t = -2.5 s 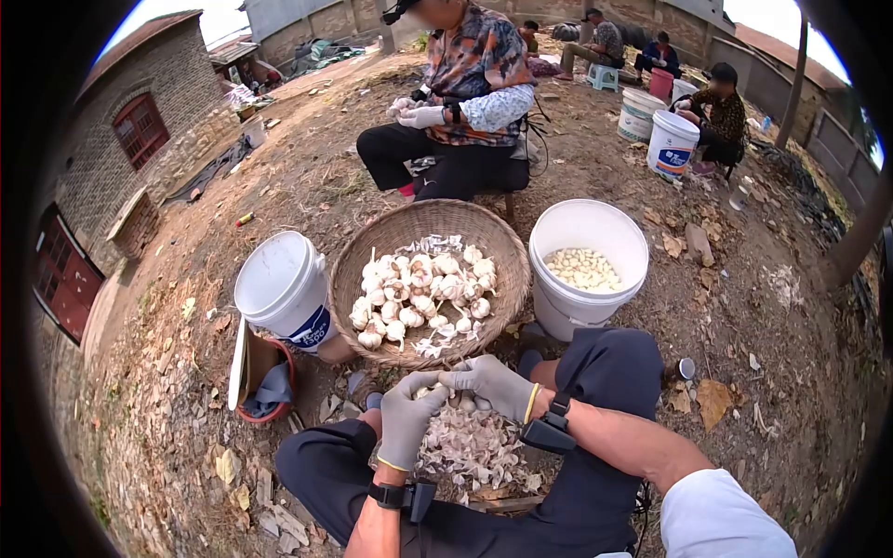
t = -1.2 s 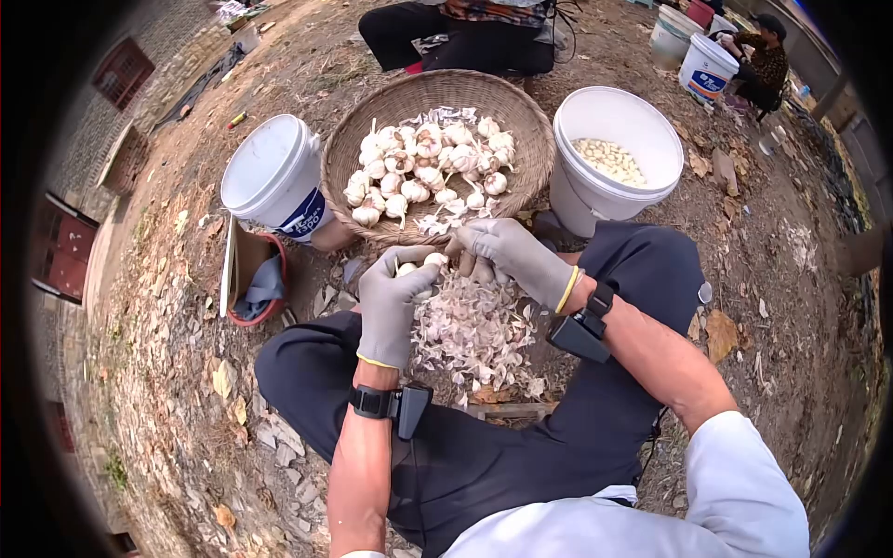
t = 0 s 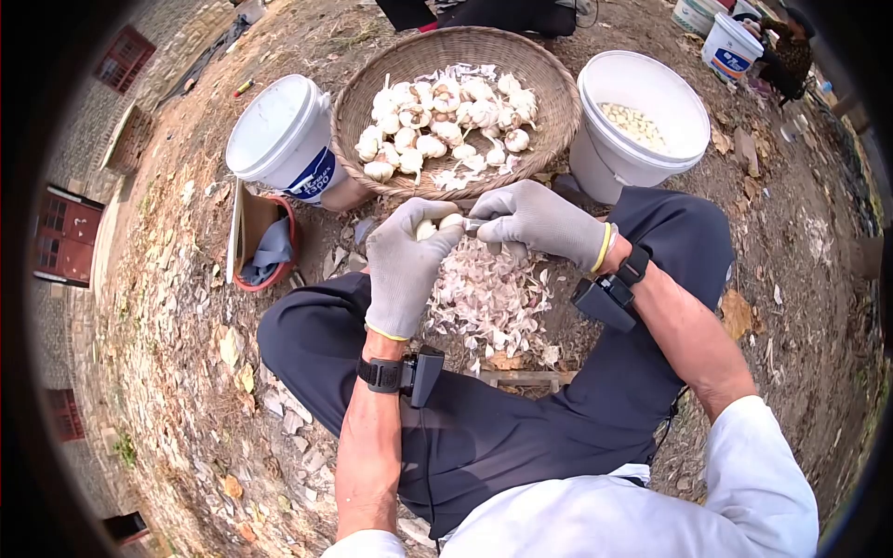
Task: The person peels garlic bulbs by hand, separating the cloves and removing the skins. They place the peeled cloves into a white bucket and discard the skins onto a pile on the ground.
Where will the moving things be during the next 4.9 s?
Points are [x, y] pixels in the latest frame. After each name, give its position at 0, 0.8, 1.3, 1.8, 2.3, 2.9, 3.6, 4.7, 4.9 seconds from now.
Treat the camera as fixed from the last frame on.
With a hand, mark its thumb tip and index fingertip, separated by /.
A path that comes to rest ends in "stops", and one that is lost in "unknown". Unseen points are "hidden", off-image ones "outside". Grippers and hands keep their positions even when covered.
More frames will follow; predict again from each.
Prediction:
garlic clove: [451, 222] [454, 230] [446, 217] [452, 224] [463, 240] [466, 234] [472, 235] [453, 226] [453, 222]
handful of garlic cloves: [427, 230] [424, 234] [426, 254] [429, 260] [432, 270] [433, 270] [441, 269] [428, 259] [429, 256]
left hand: [459, 227]/[451, 217] [458, 230]/[456, 222] [438, 215]/[445, 214] [443, 220]/[450, 221] [453, 235]/[458, 238] [455, 232]/[461, 229] [462, 233]/[464, 229] [438, 225]/[441, 213] [439, 224]/[442, 210]
right hand: [478, 231]/[477, 235] [473, 238]/[478, 245] [473, 232]/[473, 231] [468, 237]/[468, 214] [478, 245]/[478, 231] [484, 237]/[485, 226] [478, 219]/[482, 213] [469, 216]/[474, 220] [466, 224]/[475, 230]

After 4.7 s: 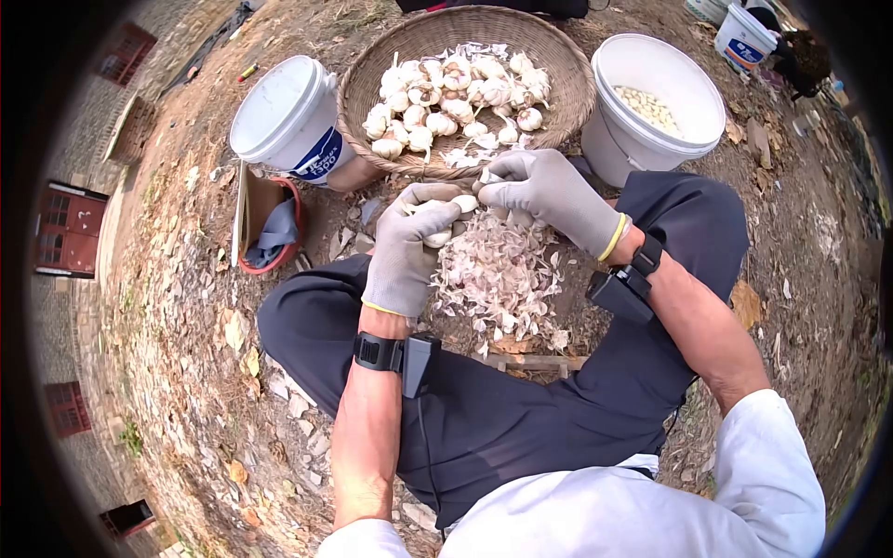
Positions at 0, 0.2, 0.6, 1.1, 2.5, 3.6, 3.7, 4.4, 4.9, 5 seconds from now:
garlic clove: [465, 204] [465, 199] [471, 201] [460, 195] [467, 190] [476, 197] [476, 194] [481, 200] [506, 180] [522, 166]
handful of garlic cloves: [438, 237] [440, 234] [440, 210] [426, 204] [446, 237] [453, 241] [450, 242] [451, 240] hidden hidden
left hand: [450, 202]/[452, 190] [450, 201]/[453, 187] [475, 210]/[473, 195] [459, 202]/[455, 186] [459, 190]/[463, 185] [465, 195]/[467, 197] [467, 196]/[470, 193] [466, 200]/[470, 194] [454, 198]/[457, 197] [452, 198]/[452, 198]
right hand: [481, 193]/[487, 197] [479, 201]/[488, 208] [482, 200]/[494, 209] [485, 192]/[482, 218] [480, 215]/[483, 207] [482, 201]/[491, 187] [483, 197]/[493, 195] [487, 197]/[488, 209] [513, 179]/[504, 189] [532, 164]/[521, 174]

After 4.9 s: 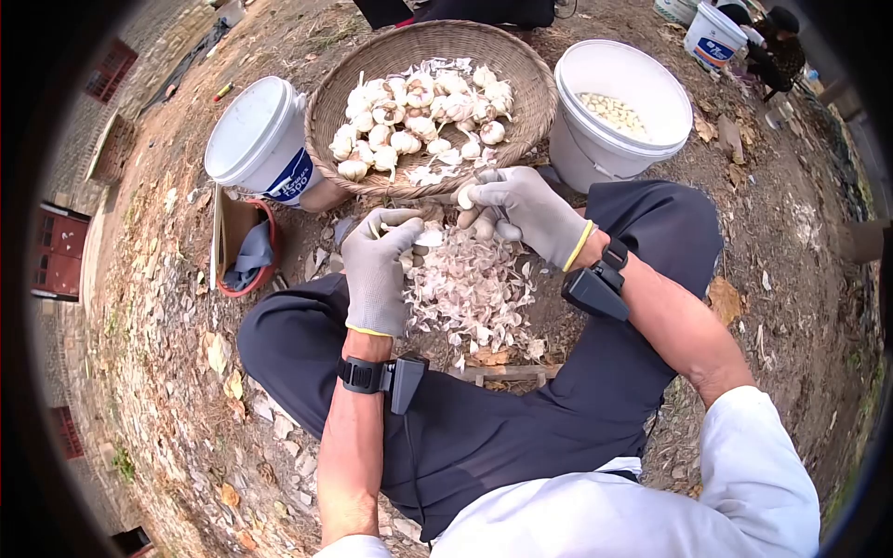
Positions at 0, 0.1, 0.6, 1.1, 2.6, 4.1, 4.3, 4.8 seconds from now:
garlic clove: [465, 197] [480, 182] hidden hidden hidden hidden hidden hidden
handful of garlic cloves: hidden hidden hidden [412, 255] [414, 224] [428, 240] [420, 238] [438, 223]
left hand: [414, 217]/[418, 216] [412, 217]/[413, 218] [433, 218]/[434, 237] [390, 195]/[433, 222] [392, 193]/[415, 188] [411, 230]/[426, 197] [408, 224]/[423, 191] [433, 215]/[435, 207]
right hand: [472, 195]/[464, 205] [489, 180]/[480, 189] [508, 123]/[484, 132] [436, 210]/[438, 212] [411, 206]/[416, 220] [433, 189]/[431, 218] [433, 185]/[432, 217] [437, 195]/[440, 230]

